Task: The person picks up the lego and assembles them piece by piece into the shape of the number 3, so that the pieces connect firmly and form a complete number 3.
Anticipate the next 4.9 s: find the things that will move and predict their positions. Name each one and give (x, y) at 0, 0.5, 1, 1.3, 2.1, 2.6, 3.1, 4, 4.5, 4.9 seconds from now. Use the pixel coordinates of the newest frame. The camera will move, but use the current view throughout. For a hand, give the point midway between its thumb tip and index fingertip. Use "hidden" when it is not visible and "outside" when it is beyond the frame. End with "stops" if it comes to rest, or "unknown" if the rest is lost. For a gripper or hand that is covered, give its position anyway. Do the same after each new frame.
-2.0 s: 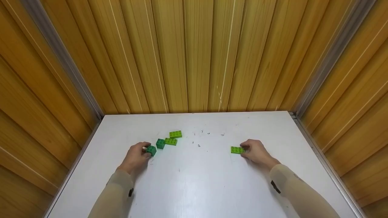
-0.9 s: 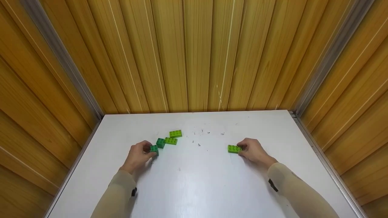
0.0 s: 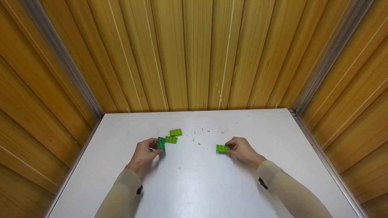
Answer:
lime green 2x4 lego plate: (222, 149) (213, 150) (206, 152) stops
dark green 2x2 lego brick: (161, 146) (169, 146) (177, 145) (182, 147) (192, 148) (197, 147) (203, 146) (207, 147) stops
left hand: (164, 148) (173, 147) (181, 147) (186, 149) (196, 150) (201, 150) (207, 148) (210, 150) stops
right hand: (229, 151) (219, 152) (212, 154) (211, 155) (209, 155) (209, 151) (208, 150) (210, 150) stops

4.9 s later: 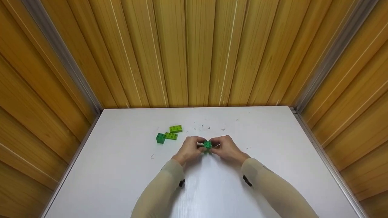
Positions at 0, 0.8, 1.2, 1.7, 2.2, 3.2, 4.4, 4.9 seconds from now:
left hand: (210, 148) (209, 149) (209, 149) (210, 149) (207, 146) (182, 129) (176, 131) (176, 131)

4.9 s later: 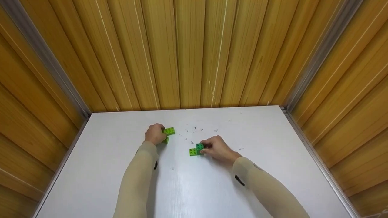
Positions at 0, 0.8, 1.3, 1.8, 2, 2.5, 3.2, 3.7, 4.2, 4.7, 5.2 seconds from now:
lime green 2x4 lego brick: (169, 131) (168, 129) (171, 128) (174, 129) (176, 129) (182, 133) (189, 138) (195, 140) (196, 143) stops
left hand: (168, 134) (168, 132) (171, 130) (174, 131) (177, 131) (182, 135) (190, 139) (196, 142) (197, 145) stops
right hand: (202, 150) (202, 150) (202, 150) (202, 151) (202, 150) (202, 150) (202, 141) (203, 141) (203, 144) stops

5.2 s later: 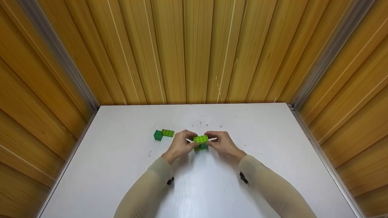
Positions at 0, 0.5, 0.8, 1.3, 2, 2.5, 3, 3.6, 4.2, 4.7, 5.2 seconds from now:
dark green 2x2 lego brick: (158, 135) (158, 135) (158, 135) (158, 135) (158, 135) (158, 135) (158, 135) (159, 135) (159, 135) (165, 133) (174, 131)
left hand: (202, 142) (201, 142) (201, 141) (200, 141) (190, 136) (175, 132) (164, 134) (161, 135) (162, 135) (168, 135) (178, 133)

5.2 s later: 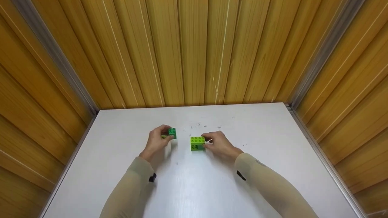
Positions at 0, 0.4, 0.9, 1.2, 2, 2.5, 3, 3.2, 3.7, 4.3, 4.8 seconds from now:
dark green 2x2 lego brick: (172, 133) (180, 132) (189, 131) (197, 132) (201, 135) stops
left hand: (176, 134) (184, 133) (194, 133) (200, 135) (205, 137) (205, 137) (205, 139) (204, 139) (201, 137) (191, 136) (181, 137)
right hand: (205, 142) (203, 140) (201, 136) (201, 135) (204, 138) stops

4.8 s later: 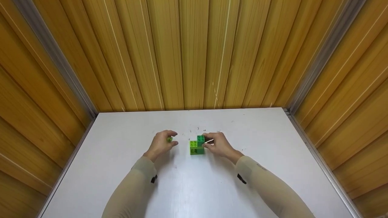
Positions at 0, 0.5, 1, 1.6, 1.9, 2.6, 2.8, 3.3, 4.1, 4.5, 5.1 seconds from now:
lime green 2x4 lego plate: (169, 139) (169, 139) (167, 138) (169, 139) (171, 138) (176, 134) (178, 133) (188, 133) (196, 134) stops
left hand: (181, 140) (174, 140) (170, 140) (170, 141) (171, 140) (177, 137) (179, 136) (189, 135) (196, 136) (198, 138) (199, 139)

